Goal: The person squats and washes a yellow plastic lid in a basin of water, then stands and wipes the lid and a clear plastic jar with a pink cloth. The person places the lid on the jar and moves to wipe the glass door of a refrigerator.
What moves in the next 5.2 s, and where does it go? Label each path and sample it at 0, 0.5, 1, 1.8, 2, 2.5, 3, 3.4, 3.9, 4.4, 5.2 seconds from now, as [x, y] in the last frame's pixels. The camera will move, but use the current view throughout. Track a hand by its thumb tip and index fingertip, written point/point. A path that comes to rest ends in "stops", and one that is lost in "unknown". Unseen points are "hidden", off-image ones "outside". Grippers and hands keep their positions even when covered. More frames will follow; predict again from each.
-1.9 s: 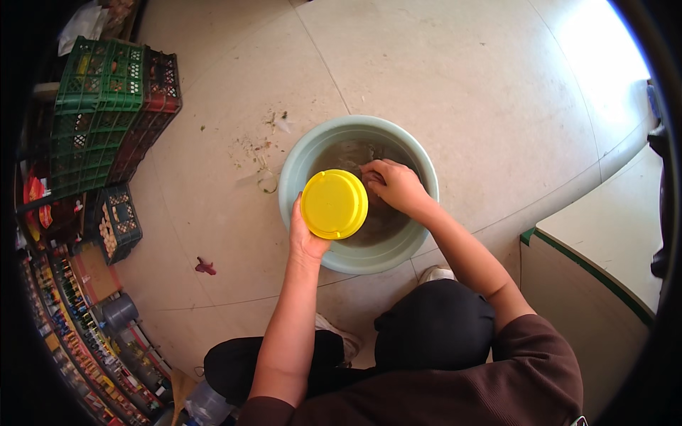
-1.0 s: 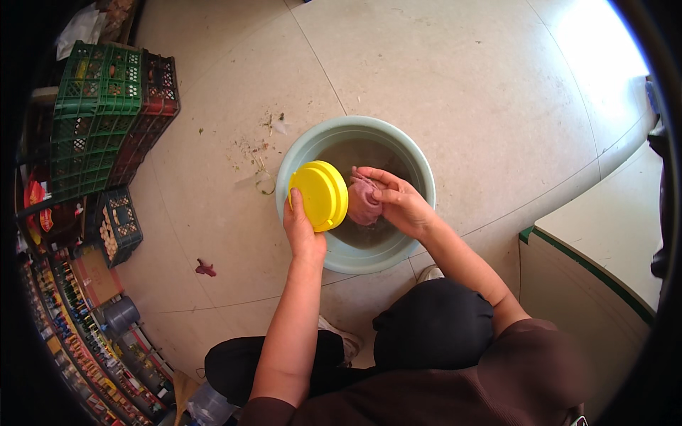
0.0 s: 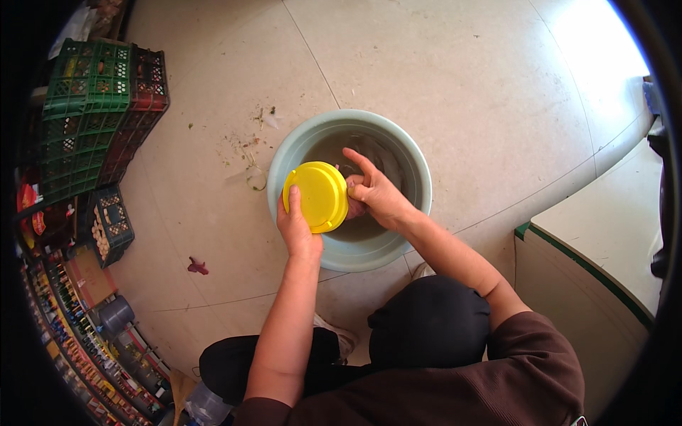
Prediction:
yellow plastic lid: [315, 197] [315, 193] [331, 210] [322, 193] [333, 201] [340, 234] [332, 204] [334, 191] [333, 191] [358, 196] [339, 200]
pink cloth: [355, 202] [350, 200] [363, 187] [352, 177] [359, 170] [353, 196] [364, 171] [367, 161] [379, 170] stops
left hand: [290, 187]/[294, 180] [289, 184]/[297, 178] [319, 190]/[318, 179] [303, 193]/[311, 177] [316, 197]/[316, 183] [344, 236]/[332, 203] [331, 213]/[318, 190] [318, 186]/[313, 185] [335, 194]/[325, 179] [346, 240]/[338, 206] [318, 218]/[326, 193]
right hand: [348, 192]/[345, 155] [346, 195]/[346, 148] [357, 182]/[337, 153] [351, 183]/[339, 147] [358, 181]/[346, 148] [348, 201]/[319, 182] [365, 174]/[352, 152] [366, 182]/[358, 159] [350, 199]/[350, 158] [361, 220]/[362, 140] [342, 190]/[348, 151]

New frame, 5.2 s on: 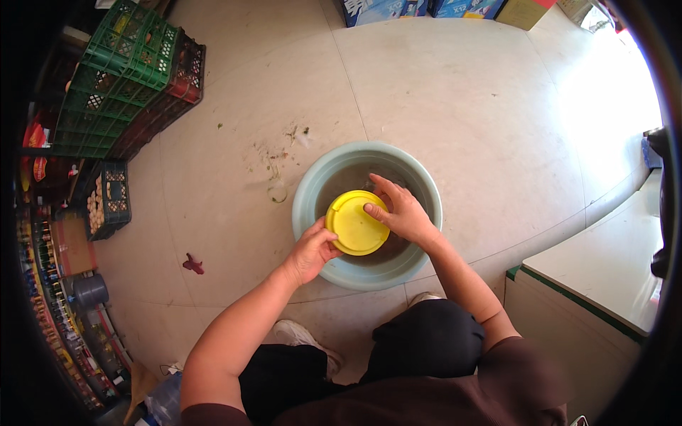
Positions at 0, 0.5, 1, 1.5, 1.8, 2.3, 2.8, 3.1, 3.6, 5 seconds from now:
yellow plastic lid: [357, 223] [379, 212] [462, 137] [476, 164] stops
pink cloth: [407, 197] [407, 197] [407, 197] [407, 197] [382, 230] [367, 228] [357, 235] [353, 231] stops
left hand: [336, 235]/[344, 215] [323, 218]/[329, 211] [332, 219]/[335, 216] [341, 222]/[341, 218] [339, 221]/[352, 222] [336, 221]/[345, 217] [330, 228]/[350, 224] [343, 225]/[358, 226] [340, 227]/[360, 234] [370, 249]/[358, 248]
right hand: [363, 213]/[372, 180] [390, 203]/[386, 184] [468, 163]/[474, 147] [405, 212]/[401, 197] [365, 233]/[366, 222] [364, 204]/[371, 204] [347, 249]/[352, 246] [347, 231]/[356, 229] [359, 239]/[364, 235] [378, 236]/[348, 214]

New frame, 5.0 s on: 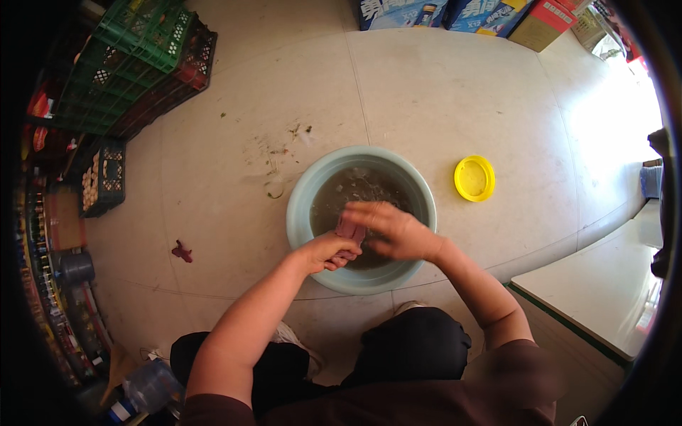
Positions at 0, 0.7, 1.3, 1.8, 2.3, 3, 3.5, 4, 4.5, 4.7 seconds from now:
yellow plastic lid: [474, 179] [474, 179] [474, 179] [474, 179] [474, 179] [474, 179] [474, 179] [474, 179] [474, 179] [468, 161]
pink cloth: [351, 229] [360, 241] [361, 248] [352, 258] [353, 268] [353, 273] [349, 259] [328, 226] [314, 222] [261, 234]
left hand: [362, 253]/[350, 251] [355, 252]/[354, 241] [370, 274]/[357, 269] [344, 257]/[350, 223] [346, 254]/[364, 251] [352, 258]/[363, 257] [343, 247]/[354, 240] [330, 237]/[331, 229] [305, 228]/[308, 211] [261, 240]/[267, 219]
right hand: [372, 240]/[345, 216] [360, 263]/[357, 252] [364, 258]/[356, 246] [356, 262]/[356, 258] [348, 290]/[356, 277] [350, 299]/[355, 283] [338, 276]/[341, 268] [389, 238]/[381, 220] [463, 198]/[466, 193] [465, 187]/[468, 185]

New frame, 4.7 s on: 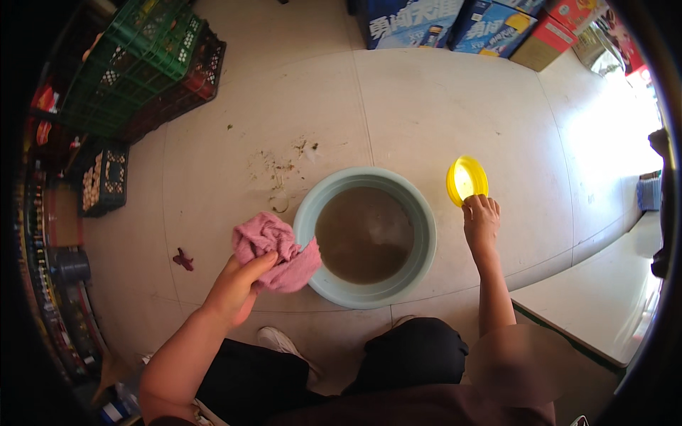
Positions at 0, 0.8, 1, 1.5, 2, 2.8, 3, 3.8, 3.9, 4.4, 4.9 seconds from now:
yellow plastic lid: [467, 181] [364, 202] [297, 180] [223, 222] [169, 357] hidden hidden hidden hidden hidden hidden
pink cloth: [275, 252] [260, 305] [261, 324] [219, 321] [223, 401] hidden hidden hidden hidden hidden hidden
left hand: [271, 257]/[276, 236] [248, 305]/[267, 282] [250, 322]/[270, 307] [183, 318]/[209, 296] [174, 371]/[207, 351] unknown
right hand: [463, 207]/[466, 205] [390, 203]/[388, 201] [315, 168]/[314, 168] [254, 270]/[243, 268] outside/[185, 403] unknown

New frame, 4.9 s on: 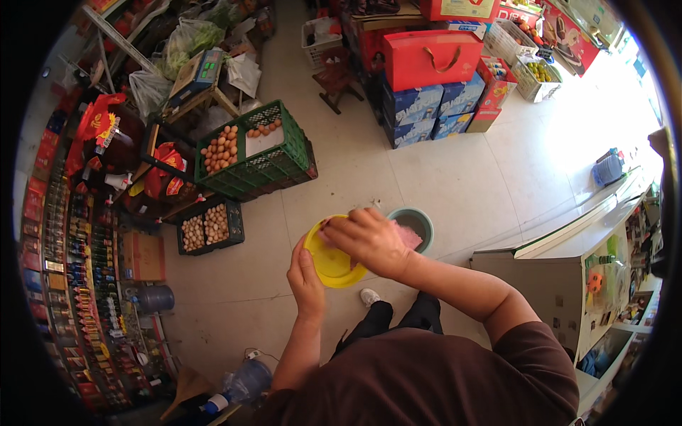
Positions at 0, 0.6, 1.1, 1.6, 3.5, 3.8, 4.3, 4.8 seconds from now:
yellow plastic lid: [337, 252] [327, 250] [329, 254] [345, 258] [360, 236] [341, 268] [320, 262] [354, 276]
pink cloth: [389, 235] [343, 250] [351, 290] [382, 264] [381, 217] [370, 268] [387, 259] [340, 222]
left hand: [304, 250]/[313, 233] [294, 254]/[301, 232] [284, 253]/[297, 234] [323, 254]/[321, 237] [330, 266]/[338, 246] [298, 259]/[331, 233] [277, 256]/[302, 224] [315, 261]/[344, 239]
right hand: [345, 253]/[332, 233] [348, 248]/[338, 233] [354, 286]/[343, 278] [376, 250]/[370, 222] [384, 241]/[380, 226] [361, 308]/[343, 302] [386, 276]/[372, 244] [349, 227]/[346, 214]

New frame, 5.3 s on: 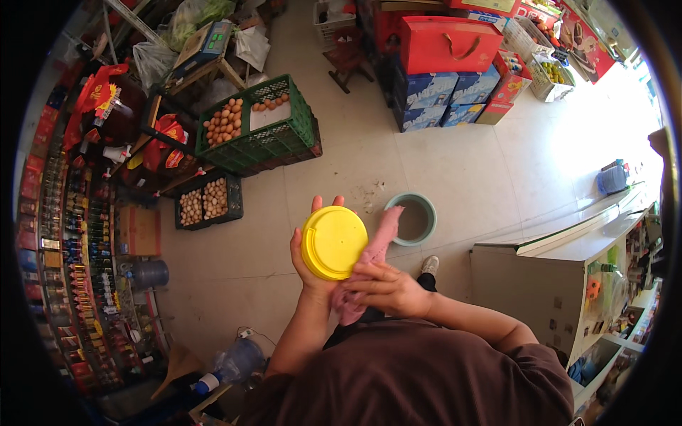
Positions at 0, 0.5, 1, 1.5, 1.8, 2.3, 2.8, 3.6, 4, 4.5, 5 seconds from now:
yellow plastic lid: [335, 243] [345, 219] [357, 245] [341, 237] [356, 239] [396, 234] [450, 206] [498, 190] [515, 200] [511, 243] [483, 226]
pink cloth: [365, 268] [345, 248] [373, 198] [376, 242] [392, 241] [473, 222] [486, 207] [508, 236] [506, 253] [538, 208] [471, 267]
left hand: [294, 227]/[321, 197] [332, 224]/[344, 195] [325, 238]/[339, 205] [302, 226]/[325, 196] [315, 224]/[334, 193] [360, 221]/[370, 183] [403, 189]/[421, 145] [481, 193]/[464, 132] [498, 205]/[486, 133] [493, 237]/[515, 173] [457, 205]/[484, 163]
right hand: [370, 300]/[356, 297] [353, 257]/[358, 234] [378, 201]/[382, 185] [375, 265]/[376, 238] [390, 259]/[396, 235] [463, 226]/[461, 209] [479, 226]/[477, 214] [506, 246]/[515, 236] [509, 256]/[517, 244] [545, 226]/[534, 212] [498, 245]/[486, 239]

